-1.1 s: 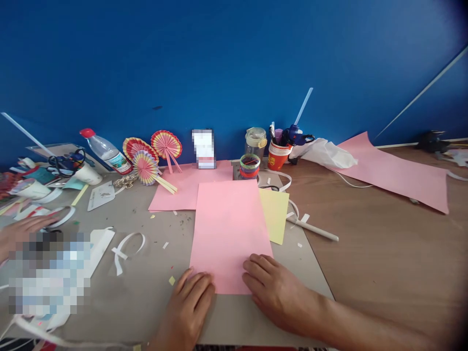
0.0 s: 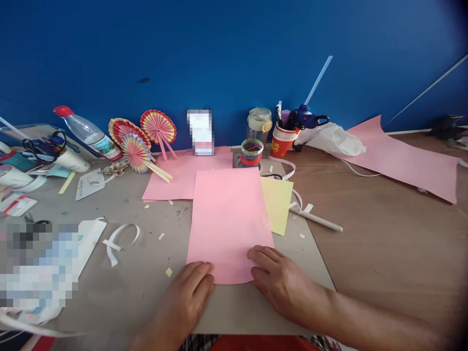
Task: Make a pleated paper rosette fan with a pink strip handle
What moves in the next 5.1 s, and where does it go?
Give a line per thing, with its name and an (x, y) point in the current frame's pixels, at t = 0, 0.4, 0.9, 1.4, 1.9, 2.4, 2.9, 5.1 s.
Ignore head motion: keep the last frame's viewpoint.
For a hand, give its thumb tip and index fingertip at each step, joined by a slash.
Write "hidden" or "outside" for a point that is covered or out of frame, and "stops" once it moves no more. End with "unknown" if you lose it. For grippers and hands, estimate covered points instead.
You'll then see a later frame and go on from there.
left hand: (208, 280)/(215, 282) (211, 282)/(218, 283) (211, 277)/(219, 280) (209, 278)/(214, 284) (207, 273)/(212, 284) (209, 271)/(209, 280) (207, 271)/(209, 280) (178, 281)/(188, 280)
right hand: (259, 275)/(260, 284) (255, 286)/(257, 293) (259, 282)/(256, 290) (257, 279)/(258, 288) (254, 271)/(259, 283) (253, 269)/(257, 280) (258, 269)/(259, 278) (287, 271)/(287, 279)

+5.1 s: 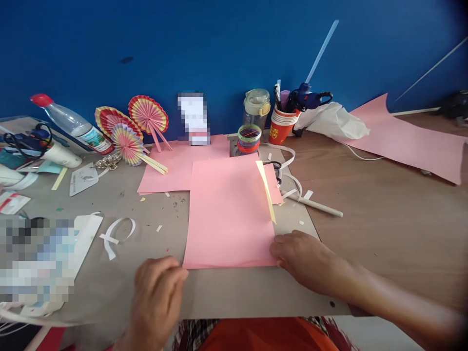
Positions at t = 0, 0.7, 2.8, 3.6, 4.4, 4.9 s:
left hand: (177, 271)/(186, 269) (220, 272)/(234, 268) (195, 268)/(210, 265) (197, 269)/(207, 264) (194, 258)/(206, 260) (197, 256)/(204, 259)
right hand: (286, 258)/(286, 265) (274, 272)/(280, 280) (271, 267)/(270, 276) (264, 265)/(265, 275) (267, 255)/(265, 263) (267, 249)/(271, 258)

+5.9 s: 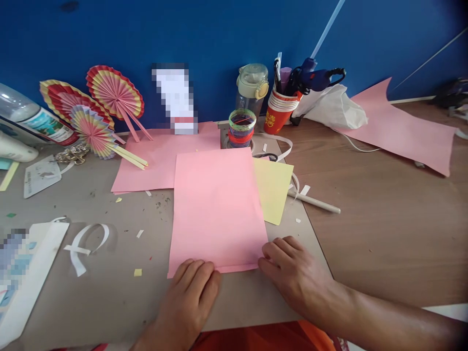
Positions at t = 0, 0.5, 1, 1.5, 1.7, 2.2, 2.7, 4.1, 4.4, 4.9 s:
left hand: (210, 280)/(220, 276) (210, 278)/(222, 275) (208, 270)/(217, 277) (202, 260)/(205, 269) (195, 260)/(201, 271) (191, 260)/(199, 270) (184, 264)/(190, 269) (229, 305)/(227, 269) (226, 301)/(228, 267) (216, 300)/(216, 263)

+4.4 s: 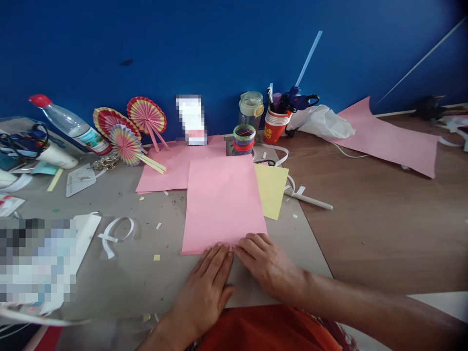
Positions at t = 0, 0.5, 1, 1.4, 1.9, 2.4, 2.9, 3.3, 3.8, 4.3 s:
left hand: (231, 284)/(234, 254) (223, 283)/(223, 250) (189, 260)/(202, 251) (194, 251)/(203, 250) (193, 247)/(204, 250) (195, 242)/(200, 244) (190, 244)/(195, 245) (183, 243)/(185, 245) (210, 272)/(216, 260) (219, 244)/(216, 245)

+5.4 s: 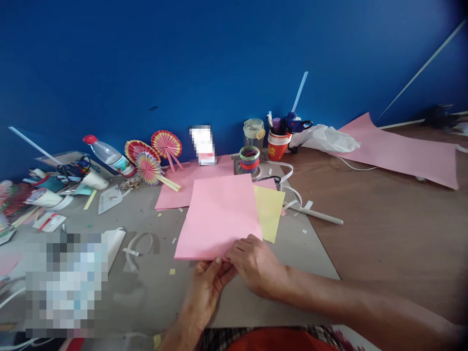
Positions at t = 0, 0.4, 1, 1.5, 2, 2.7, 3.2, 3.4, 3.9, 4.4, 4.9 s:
pink paper sheet: (220, 218) (220, 218) (223, 217) (232, 217) (232, 216) (232, 215) (229, 217) (231, 221) (218, 217) (221, 217) (222, 217)
white-handled craft knife: (317, 214) (317, 214) (317, 214) (317, 214) (317, 214) (317, 214) (317, 214) (317, 214) (299, 208) (305, 204) (298, 233)
left hand: (224, 256)/(223, 255) (226, 252)/(225, 251) (221, 249)/(220, 253) (205, 242)/(211, 244) (170, 242)/(178, 240) (231, 247)/(232, 249) (225, 246)/(226, 250) (222, 245)/(223, 247) (216, 247)/(213, 244) (216, 247)/(213, 245) (220, 246)/(218, 246)
right hand: (232, 260)/(233, 265) (229, 261)/(232, 264) (230, 260)/(233, 266) (230, 260)/(237, 270) (231, 256)/(238, 266) (229, 255)/(233, 266) (231, 254)/(230, 257) (259, 212)/(253, 202) (308, 203)/(304, 206) (324, 208)/(310, 205) (295, 227)/(276, 214)

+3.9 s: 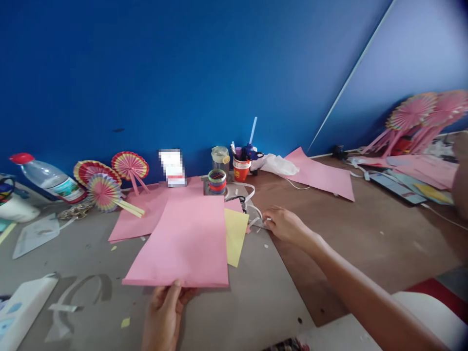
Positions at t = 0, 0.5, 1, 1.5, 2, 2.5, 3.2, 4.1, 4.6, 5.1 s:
pink paper sheet: (187, 243) (190, 243) (191, 243) (189, 247) (190, 245) (195, 243) (197, 249) stops
white-handled craft knife: (262, 226) (266, 222) (259, 252) (257, 237) (247, 262) (241, 259) (236, 267) (230, 273) (233, 271) hidden
left hand: (184, 278)/(181, 276) (184, 278)/(180, 277) (187, 276)/(185, 277) (182, 282)/(180, 283) (187, 285)/(181, 284) (172, 288)/(170, 290) outside/(207, 334) (228, 336)/(225, 303) (238, 342)/(228, 295) (239, 342)/(228, 289)
right hand: (268, 221)/(265, 224) (279, 225)/(269, 222) (258, 245)/(242, 234) (255, 242)/(248, 230) (238, 274)/(242, 267) (236, 271)/(238, 266) (233, 279)/(235, 277) (233, 276)/(234, 283) (242, 276)/(236, 278) unknown

